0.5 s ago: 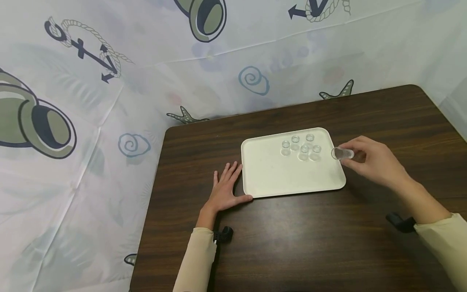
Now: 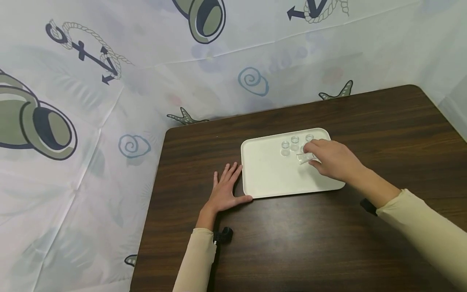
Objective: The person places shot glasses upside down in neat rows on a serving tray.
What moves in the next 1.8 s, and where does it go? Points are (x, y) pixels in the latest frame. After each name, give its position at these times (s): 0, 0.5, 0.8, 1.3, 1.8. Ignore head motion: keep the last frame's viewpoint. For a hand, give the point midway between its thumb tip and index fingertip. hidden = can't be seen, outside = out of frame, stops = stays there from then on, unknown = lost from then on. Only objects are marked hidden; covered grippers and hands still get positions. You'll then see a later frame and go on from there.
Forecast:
clear shot glass: (306, 157) hidden hidden hidden (292, 159)
right hand: (302, 159) (291, 157) (287, 159) (286, 162) (291, 156)

